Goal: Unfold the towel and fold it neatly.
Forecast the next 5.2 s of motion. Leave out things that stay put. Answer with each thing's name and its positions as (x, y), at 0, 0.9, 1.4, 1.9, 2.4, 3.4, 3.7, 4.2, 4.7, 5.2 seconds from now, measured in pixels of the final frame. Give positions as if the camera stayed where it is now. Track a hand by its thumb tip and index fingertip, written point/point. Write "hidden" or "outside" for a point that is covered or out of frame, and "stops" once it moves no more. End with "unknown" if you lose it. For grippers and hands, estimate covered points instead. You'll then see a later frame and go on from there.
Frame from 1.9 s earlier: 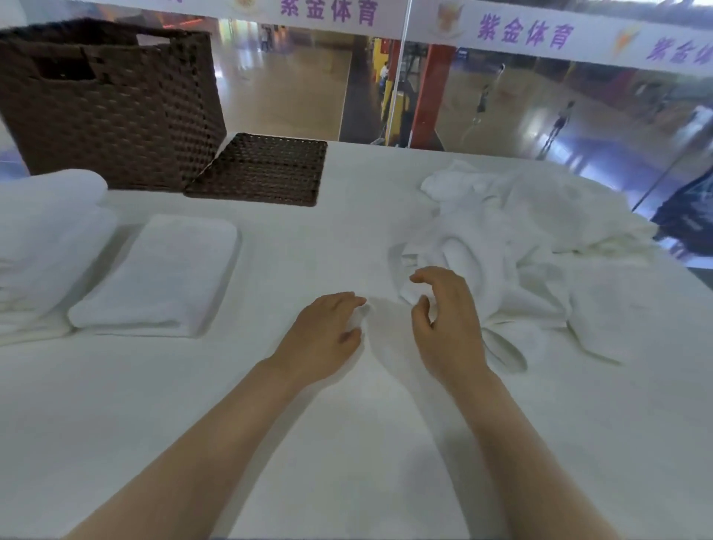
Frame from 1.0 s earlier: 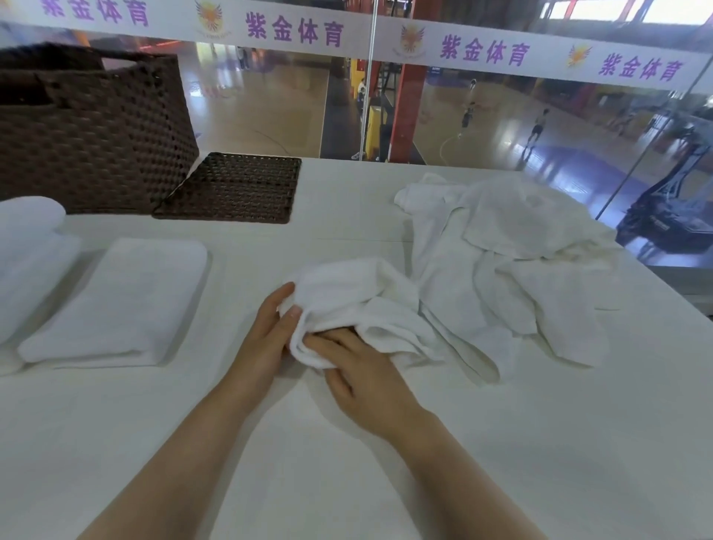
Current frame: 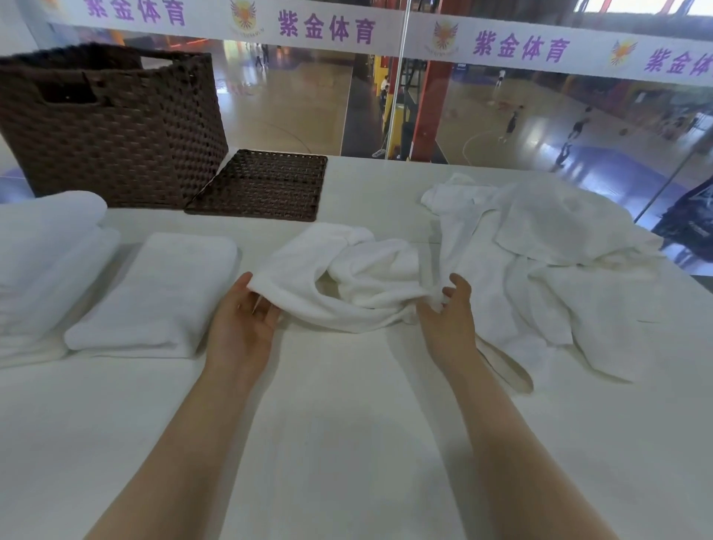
white towel: (340, 278) (333, 290) (327, 320) (338, 324) (289, 319) (293, 274) (313, 290) (342, 297) (342, 300) (334, 300)
left hand: (259, 284)/(260, 274) (204, 278)/(221, 262) (246, 273)/(265, 262) (258, 272)/(281, 269) (134, 259)/(143, 246) (81, 249)/(92, 229) (160, 253)/(187, 248) (312, 312)/(320, 290) (311, 322)/(322, 299) (312, 319)/(309, 313)
right hand: (421, 299)/(452, 274) (450, 265)/(445, 253) (386, 338)/(382, 358) (357, 267)/(335, 243) (372, 242)/(379, 248) (466, 237)/(462, 217) (458, 265)/(442, 230) (371, 372)/(346, 379) (394, 340)/(390, 324) (338, 322)/(328, 319)

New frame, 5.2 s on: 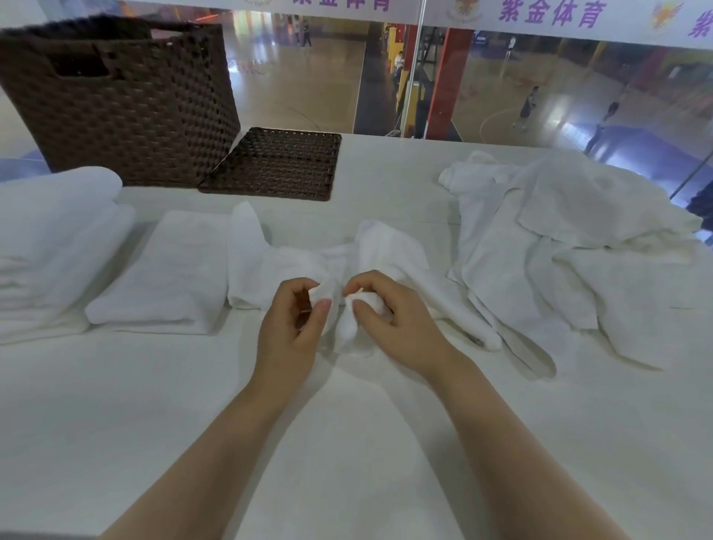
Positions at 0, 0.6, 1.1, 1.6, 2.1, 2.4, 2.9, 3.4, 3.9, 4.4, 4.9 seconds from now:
white towel: (351, 278) (348, 273) (345, 272) (353, 271) (367, 195) (351, 204) (350, 174) (351, 125) (342, 119) (332, 122) (340, 158)
left hand: (329, 298)/(326, 292) (331, 303)/(348, 295) (333, 305)/(353, 276) (342, 229)/(346, 221) (356, 36)/(350, 23) outside outside outside outside outside outside
right hand: (355, 301)/(346, 297) (347, 304)/(346, 288) (353, 293)/(346, 283) (403, 281)/(396, 259) (359, 267)/(370, 231) (388, 275)/(390, 279) (519, 105)/(502, 128) outside outside outside outside

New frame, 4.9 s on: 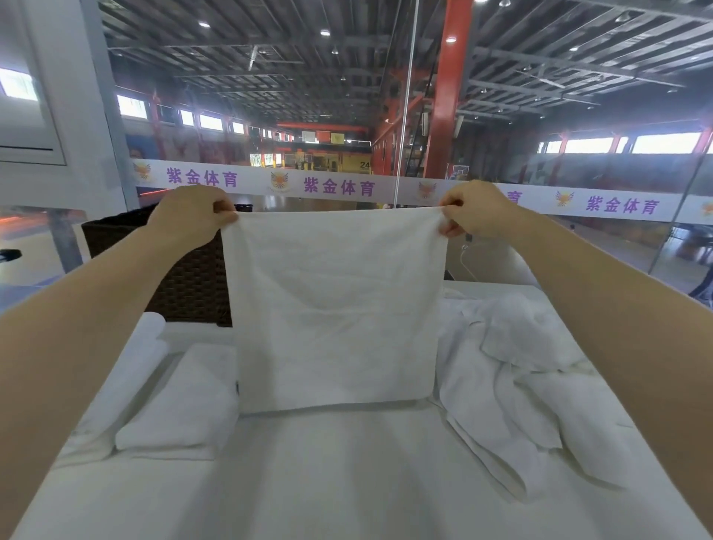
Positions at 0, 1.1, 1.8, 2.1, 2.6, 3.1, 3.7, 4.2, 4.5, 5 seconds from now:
white towel: (336, 310) (343, 446) (344, 421) (345, 426) (345, 426) (352, 425) (351, 429) (342, 427) stops
left hand: (235, 210)/(229, 209) (206, 476)/(210, 471) (256, 364)/(252, 371) (271, 375)/(268, 379) (266, 377)/(266, 378) (314, 384)/(322, 364) (327, 421)/(315, 385) (437, 491)/(439, 468) (444, 516)/(453, 505) (438, 451)/(449, 433)

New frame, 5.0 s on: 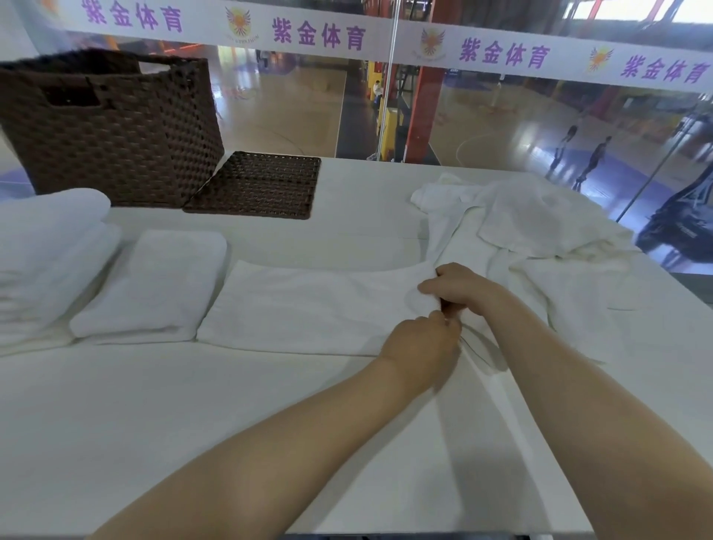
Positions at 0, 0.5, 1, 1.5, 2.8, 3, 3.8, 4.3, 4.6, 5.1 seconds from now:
white towel: (325, 310) (328, 309) (292, 297) (259, 311) (282, 306) (284, 306) (240, 269) (123, 234) (142, 263) (176, 267)
left hand: (425, 333)/(438, 317) (434, 322)/(445, 301) (317, 266)/(307, 258) (214, 315)/(214, 291) (266, 318)/(236, 285) (270, 322)/(242, 277) (231, 288)/(227, 251) (105, 245)/(105, 215) (115, 269)/(118, 260) (157, 278)/(169, 261)
right hand: (422, 288)/(427, 292) (424, 275)/(430, 275) (318, 213)/(328, 220) (238, 262)/(248, 267) (322, 314)/(344, 286) (321, 317)/(335, 294) (297, 282)/(299, 254) (175, 244)/(186, 223) (185, 270)/(197, 252) (232, 273)/(235, 259)

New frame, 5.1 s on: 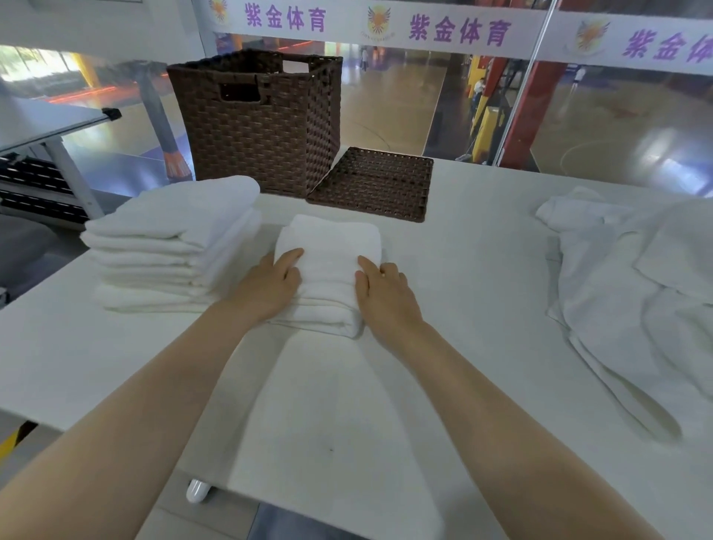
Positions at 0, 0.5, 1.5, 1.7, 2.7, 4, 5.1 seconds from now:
white towel: (326, 262) (324, 258) (307, 258) stops
white towel: (607, 312) (607, 312) (607, 312) (616, 305) (524, 296) (517, 302) (522, 315)
left hand: (295, 266)/(301, 250) (353, 256)/(349, 237) (595, 368)/(582, 332) (580, 330)/(550, 298) (403, 248)/(405, 235) (502, 332)/(492, 299) (520, 302)/(537, 274)
right hand: (360, 271)/(361, 257) (420, 284)/(427, 256) (659, 397)/(651, 383) (657, 408)/(637, 391) outside (519, 407)/(528, 375) (579, 356)/(558, 332)

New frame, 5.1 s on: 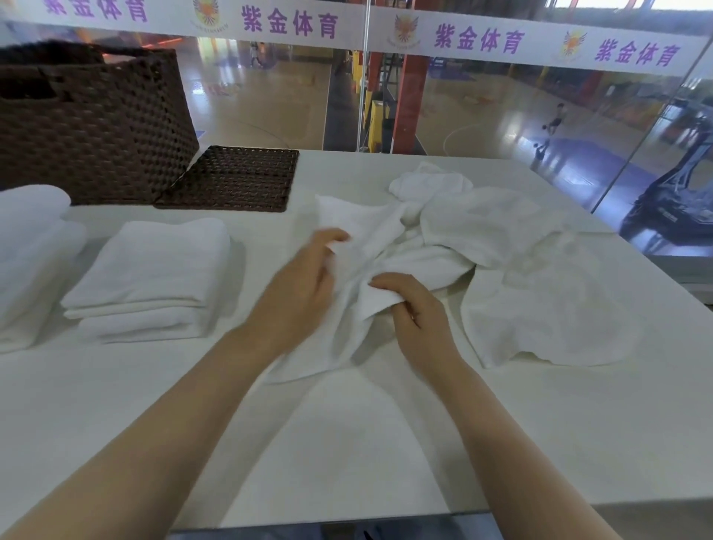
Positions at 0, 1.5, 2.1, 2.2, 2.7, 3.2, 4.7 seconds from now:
white towel: (356, 278) (340, 276) (340, 274) (340, 276) (336, 294) (327, 268) (324, 126)
left hand: (330, 265)/(343, 237) (288, 255)/(304, 248) (323, 229)/(329, 237) (334, 239)/(342, 229) (332, 275)/(355, 253) (314, 192)/(321, 186) outside
right hand: (396, 302)/(376, 285) (426, 259)/(400, 249) (355, 236)/(350, 251) (352, 234)/(349, 252) (339, 261)/(344, 274) (311, 353)/(280, 345) (484, 15)/outside

